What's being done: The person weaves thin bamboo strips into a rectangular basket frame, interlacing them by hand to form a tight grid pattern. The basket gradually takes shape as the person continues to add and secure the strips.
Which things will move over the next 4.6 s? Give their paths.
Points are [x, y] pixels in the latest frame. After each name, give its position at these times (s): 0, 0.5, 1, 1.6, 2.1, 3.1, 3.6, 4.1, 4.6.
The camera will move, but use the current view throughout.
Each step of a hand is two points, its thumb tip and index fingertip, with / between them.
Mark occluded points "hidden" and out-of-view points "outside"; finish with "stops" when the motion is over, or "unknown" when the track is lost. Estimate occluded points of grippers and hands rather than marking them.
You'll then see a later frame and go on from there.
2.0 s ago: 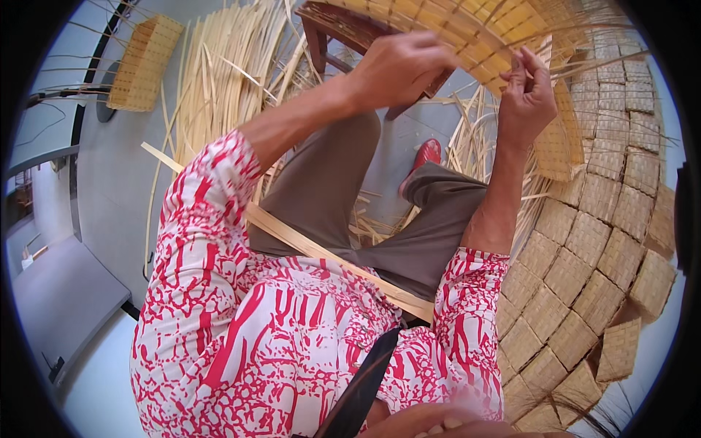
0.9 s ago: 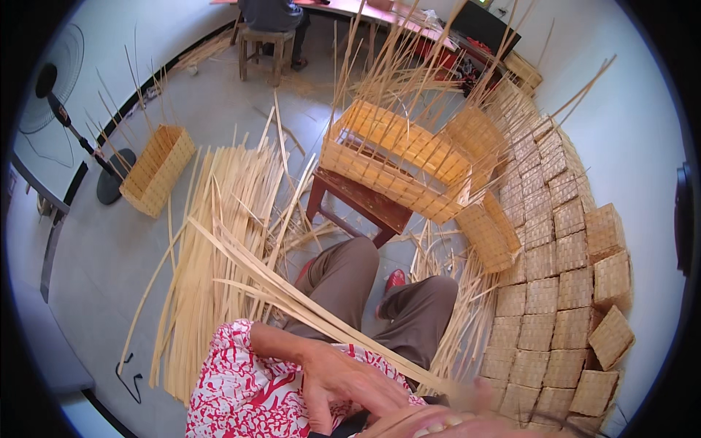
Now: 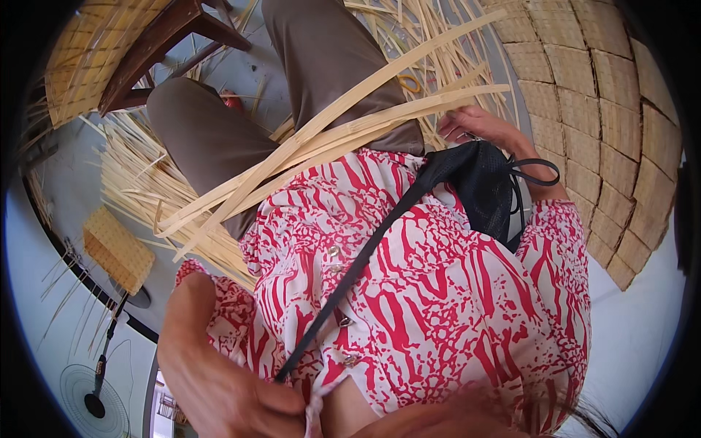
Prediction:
long thin bamboo strip: [334, 112] [334, 112] [334, 112] [334, 112] [334, 112] [274, 171] [224, 154] [158, 111] [226, 53]
left hand: [240, 401]/[240, 397] [238, 437]/[243, 430] outside outside [300, 417]/[293, 406] [250, 216]/[230, 205] [210, 194]/[189, 200] [154, 129]/[149, 140] [148, 162]/[143, 153]
right hand: [448, 111]/[444, 131] [451, 150]/[443, 158] [468, 168]/[457, 162] [462, 144]/[454, 145] [449, 132]/[444, 132] [353, 86]/[328, 82] [390, 0]/outside outside outside

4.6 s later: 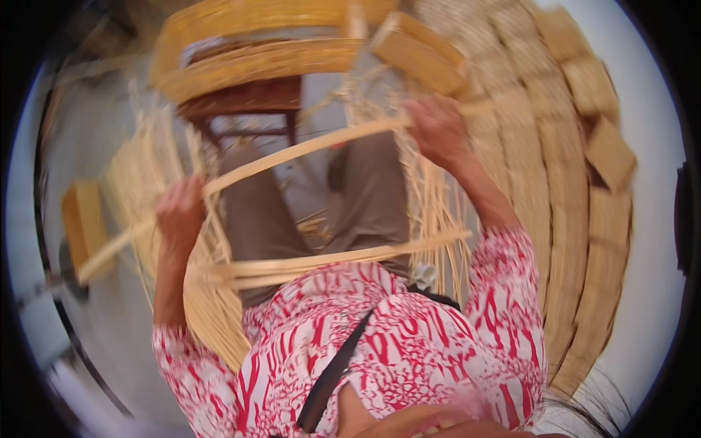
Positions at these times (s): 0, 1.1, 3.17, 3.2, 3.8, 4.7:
unfinished rectangular bamboo basket: [263, 46] [263, 46] [255, 44] [255, 40] [249, 45] [250, 47]
long thin bamboo strip: [296, 151] [248, 133] [226, 68] [224, 69] [226, 52] [216, 49]
left hand: [195, 189]/[197, 178] [288, 125]/[280, 124] [167, 33]/[175, 32] [169, 35]/[179, 32] [207, 24]/[193, 17] [247, 6]/outside
right hand: [413, 122]/[410, 108] [403, 143]/[409, 136] [318, 74]/[320, 73] [314, 73]/[316, 72] [294, 62]/[291, 57] [269, 67]/[269, 64]

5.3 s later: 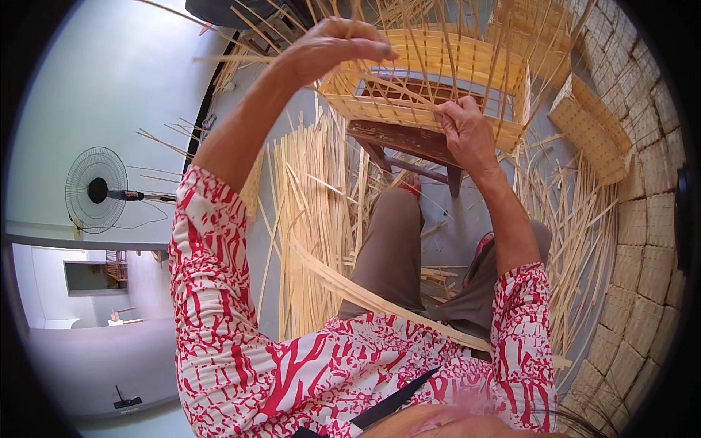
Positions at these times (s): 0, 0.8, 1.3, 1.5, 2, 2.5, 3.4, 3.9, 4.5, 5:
unfinished rectangular bamboo basket: [422, 88] [428, 86] [443, 86] [442, 90] [394, 95] [401, 99] [403, 104] [403, 101] [406, 103] [423, 102]
long thin bamboo strip: [392, 88] [389, 84] [394, 91] [402, 88] [402, 96] [441, 136] [439, 123] [445, 147] [484, 121] [440, 97]
left hand: [382, 52]/[389, 54] [436, 66]/[450, 45] [498, 48]/outside [508, 69]/[507, 57] [432, 76]/[436, 76] [456, 102]/[462, 97] [465, 111]/[468, 104] [473, 102]/[478, 99] [461, 83]/[461, 69] [370, 79]/[371, 76]
right hand: [439, 115]/[439, 111] [435, 112]/[435, 109] [434, 113]/[436, 112] [441, 113]/[438, 109] [492, 144]/[490, 141] [636, 219]/[632, 220] [621, 147]/[607, 134] [644, 124]/[631, 109] [543, 132]/[540, 136] [550, 137]/[547, 144]

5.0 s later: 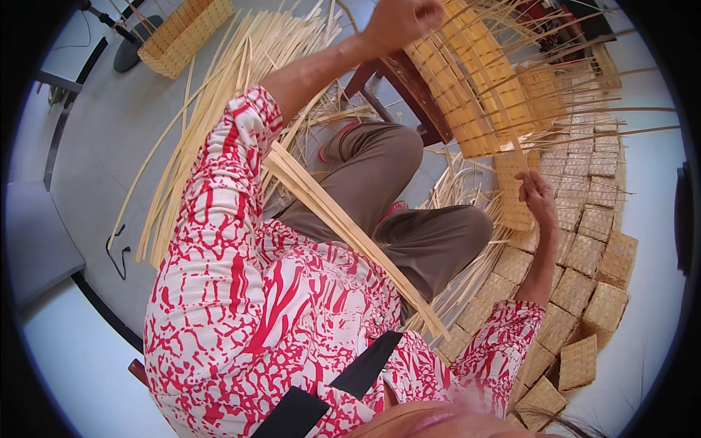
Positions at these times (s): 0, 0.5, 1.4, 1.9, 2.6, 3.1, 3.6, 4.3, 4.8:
unfinished rectangular bamboo basket: [469, 77] [469, 80] [481, 95] [468, 67] [474, 71] [474, 70] [472, 51] [484, 77] [486, 70]
long thin bamboo strip: [476, 82] [499, 109] [504, 109] [492, 83] [488, 83] [491, 77] [479, 65] [500, 92] [509, 99]
left hand: [447, 21]/[444, 18] [469, 55]/[478, 56] [469, 65]/[482, 62] [457, 41]/[465, 28] [450, 34]/[455, 30] [438, 27]/[447, 19] [414, 5]/[412, 3] [424, 31]/[423, 28] [425, 35]/[425, 31]
right hand: [522, 175]/[516, 178] [536, 185]/[531, 184] [534, 166]/[536, 161] [539, 170]/[535, 163] [534, 171]/[531, 166] [538, 168]/[536, 165] [481, 107]/[476, 99] [453, 28]/[449, 30] [460, 35]/[457, 21]

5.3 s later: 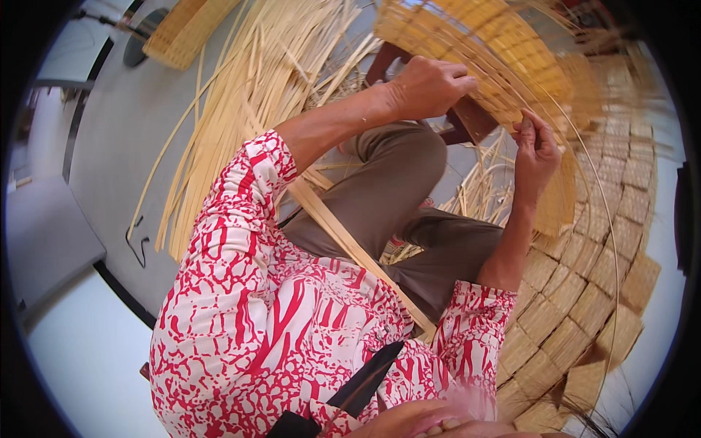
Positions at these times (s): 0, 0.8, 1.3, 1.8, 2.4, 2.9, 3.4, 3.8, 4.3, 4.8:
unfinished rectangular bamboo basket: [482, 55] [472, 47] [484, 72] [467, 67] [470, 68] [475, 63] [475, 76] [491, 72] [485, 75] [481, 87]
long thin bamboo strip: [509, 82] [525, 65] [506, 88] [527, 76] [513, 89] [495, 76] [494, 80] [495, 76] [470, 55] [466, 70]
left hand: [456, 91]/[472, 83] [489, 62]/[483, 58] [482, 66]/[481, 63] [496, 76]/[498, 72] [501, 84]/[503, 78] [448, 56]/[458, 48] [468, 51]/[468, 49] [467, 30]/[462, 18] [479, 27]/[475, 23] [479, 31]/[478, 31]
right hand: [524, 121]/[522, 112] [516, 74]/[513, 72] [530, 79]/[533, 78] [526, 79]/[525, 74] [528, 80]/[530, 79] [531, 105]/[537, 96] [521, 102]/[519, 94] [528, 109]/[534, 98] [489, 63]/[485, 68] [491, 66]/[487, 73]

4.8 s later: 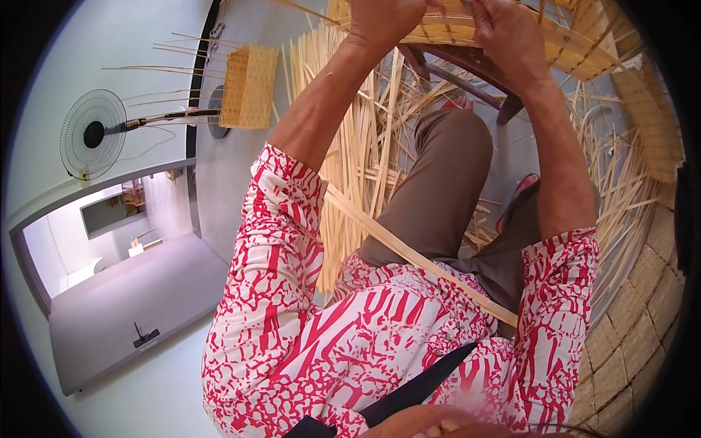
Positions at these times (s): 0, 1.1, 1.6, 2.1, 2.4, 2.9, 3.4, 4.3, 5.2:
unfinished rectangular bamboo basket: [482, 24] [452, 13] [438, 19] [490, 37] [505, 55] [509, 72] [514, 78] outside outside
long thin bamboo strip: [455, 16] [474, 12] [527, 27] [516, 39] [506, 62] [506, 86] [508, 93] [513, 25] [480, 36]
left hand: outside outside [521, 28]/[511, 19] [513, 40]/[503, 31] [496, 61]/[488, 59] [494, 92]/[498, 81] [490, 103]/[499, 82] [449, 49]/[442, 41] [462, 47]/[453, 33]
right hand: outside/[478, 6] [555, 46]/[552, 31] [538, 33]/[535, 24] [529, 42]/[528, 34] [514, 56]/[535, 53] [508, 82]/[551, 79] [512, 92]/[552, 84] [546, 26]/[538, 17] [484, 18]/[481, 21]

